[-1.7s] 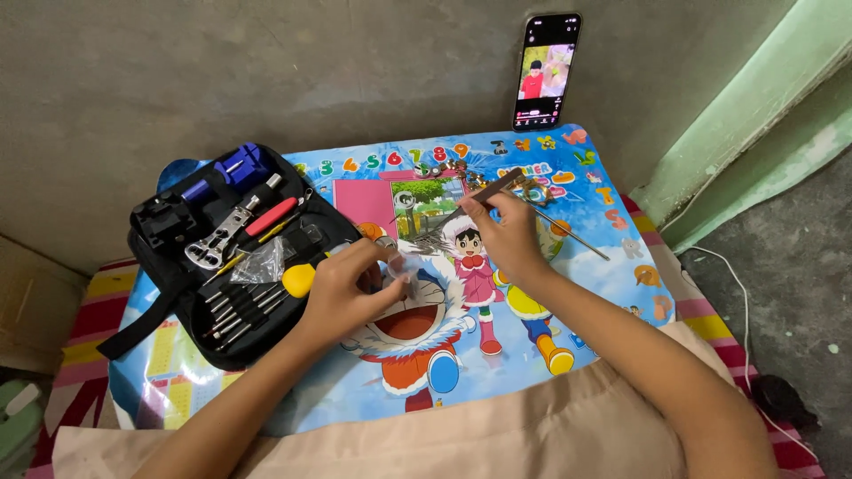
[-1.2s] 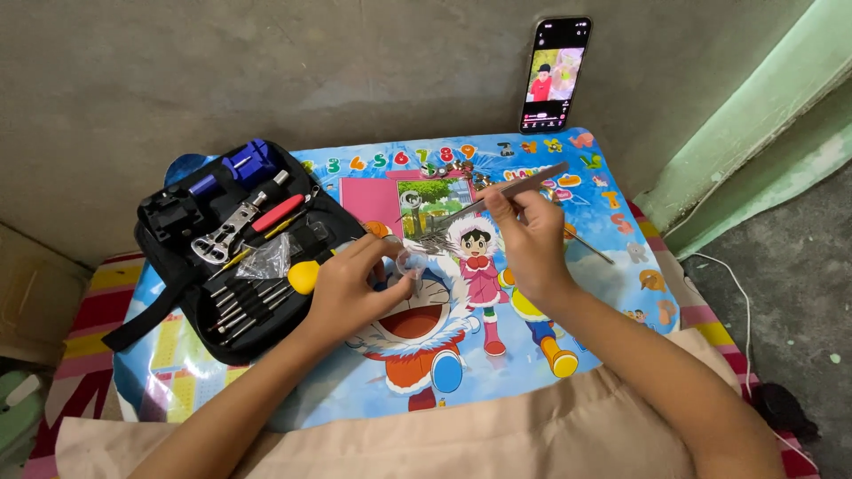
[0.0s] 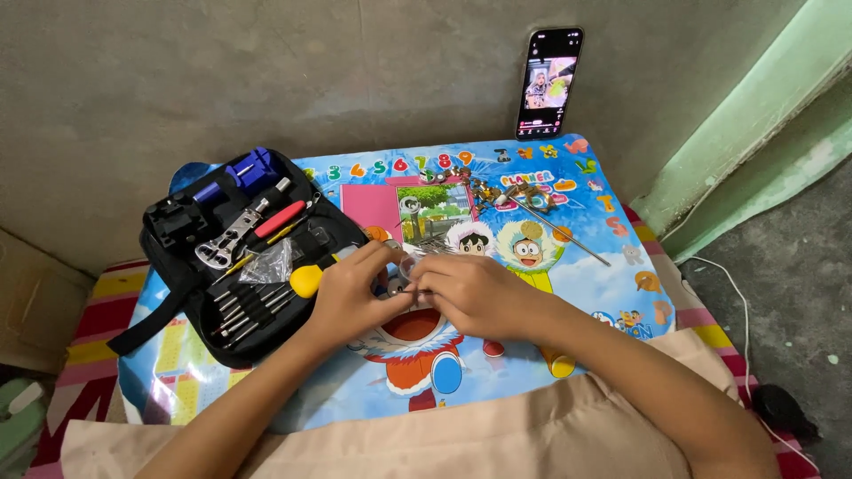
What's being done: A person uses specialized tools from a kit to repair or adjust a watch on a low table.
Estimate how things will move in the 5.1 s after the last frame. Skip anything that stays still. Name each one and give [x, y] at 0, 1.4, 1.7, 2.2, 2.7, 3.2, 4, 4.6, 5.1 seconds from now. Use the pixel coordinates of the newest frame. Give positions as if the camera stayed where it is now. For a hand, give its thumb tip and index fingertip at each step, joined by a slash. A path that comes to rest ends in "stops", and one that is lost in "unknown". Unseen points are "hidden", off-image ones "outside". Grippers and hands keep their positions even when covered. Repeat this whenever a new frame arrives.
metal tweezers: hidden [485, 232] [491, 203] [505, 193] [497, 199] [495, 201] [482, 217] [483, 216] [495, 204]
right hand: [425, 290]/[428, 299] [458, 241]/[451, 241] [487, 200]/[478, 202] [499, 191]/[488, 193] [488, 198]/[479, 199] [488, 201]/[480, 201] [474, 215]/[468, 218] [475, 215]/[469, 218] [488, 206]/[481, 205]

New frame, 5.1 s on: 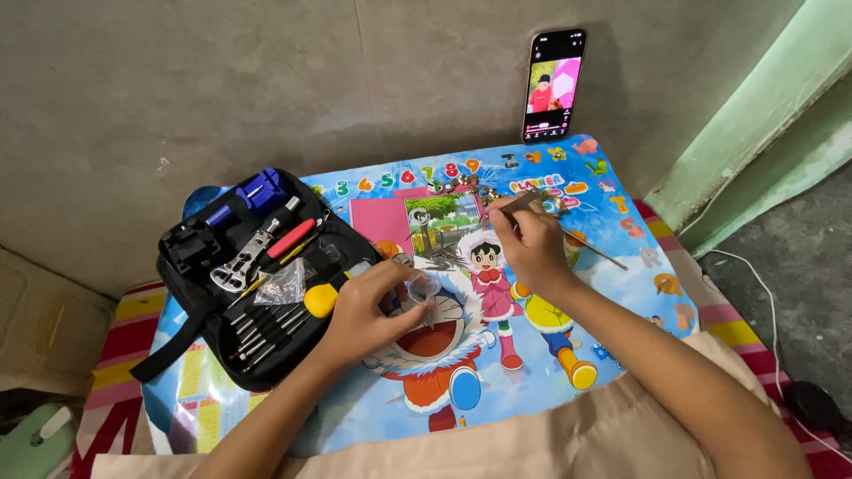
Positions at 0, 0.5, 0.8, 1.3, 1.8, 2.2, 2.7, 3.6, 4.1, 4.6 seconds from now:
metal tweezers: [503, 212] [504, 219] [492, 231] [487, 238] [500, 217] [490, 227] [491, 229] [500, 218] [494, 237] [507, 223]
right hand: [496, 214]/[489, 213] [488, 226]/[493, 237] [475, 238]/[473, 239] [473, 245]/[480, 252] [486, 224]/[489, 246] [475, 237]/[479, 241] [480, 241]/[483, 244] [486, 224]/[487, 241] [480, 242]/[482, 271] [490, 225]/[495, 246]

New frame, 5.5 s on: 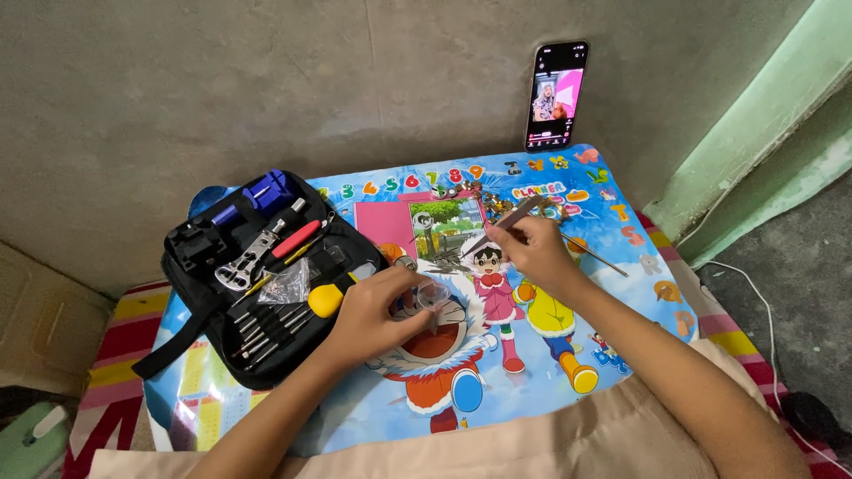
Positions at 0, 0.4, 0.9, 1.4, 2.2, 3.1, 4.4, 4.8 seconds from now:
metal tweezers: [505, 224] [504, 227] [494, 247] [497, 240] [510, 233] [530, 236] [511, 239] [497, 246]
right hand: [489, 232]/[491, 250] [485, 234]/[487, 257] [479, 250]/[486, 255] [481, 247]/[488, 254] [492, 239]/[491, 265] [514, 245]/[517, 255] [498, 245]/[494, 268] [488, 245]/[483, 272]

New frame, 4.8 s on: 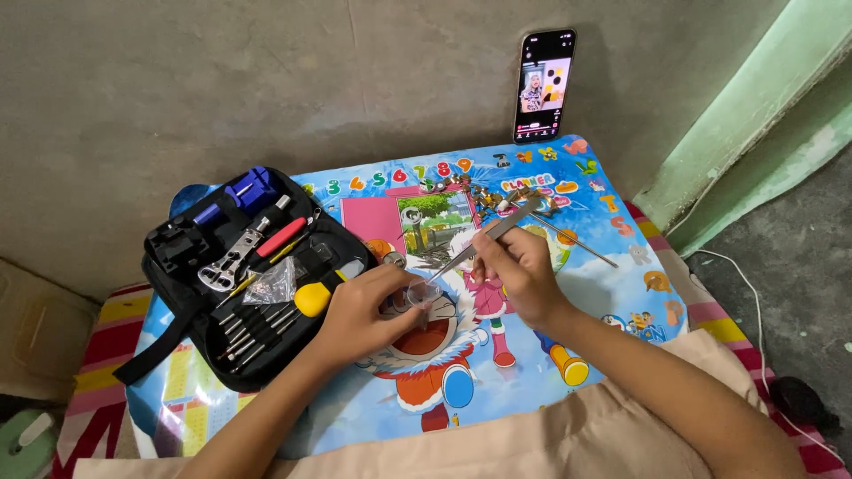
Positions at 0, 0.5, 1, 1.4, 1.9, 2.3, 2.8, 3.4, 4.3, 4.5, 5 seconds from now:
right hand: [477, 239]/[473, 265] [480, 235]/[483, 245] [476, 240]/[487, 250] [470, 252]/[490, 265] [471, 250]/[486, 262] [465, 250]/[481, 263] [464, 253]/[480, 265] [462, 254]/[477, 262] [467, 252]/[478, 258] [467, 253]/[474, 259] [467, 250]/[472, 256]

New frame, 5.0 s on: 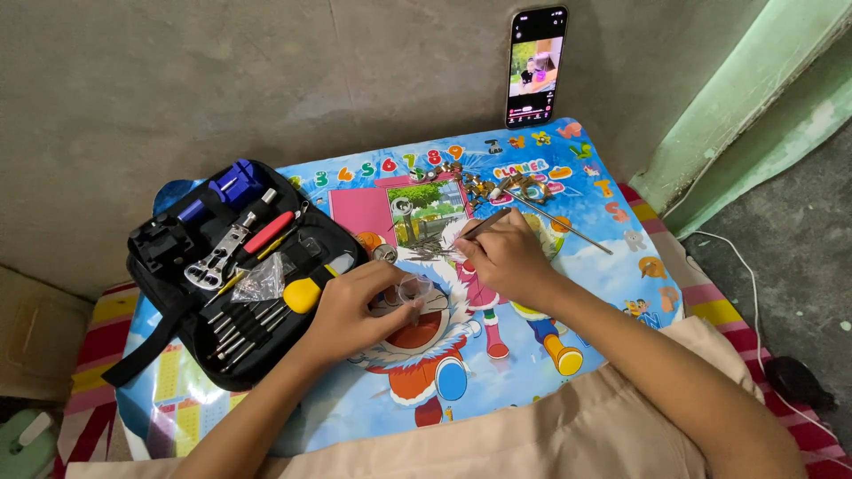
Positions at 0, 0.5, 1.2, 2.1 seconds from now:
metal tweezers: [477, 230] [480, 227] [492, 224] [475, 248]
right hand: [460, 241]/[465, 246] [461, 239]/[466, 249] [466, 237]/[467, 245] [454, 268]/[457, 287]

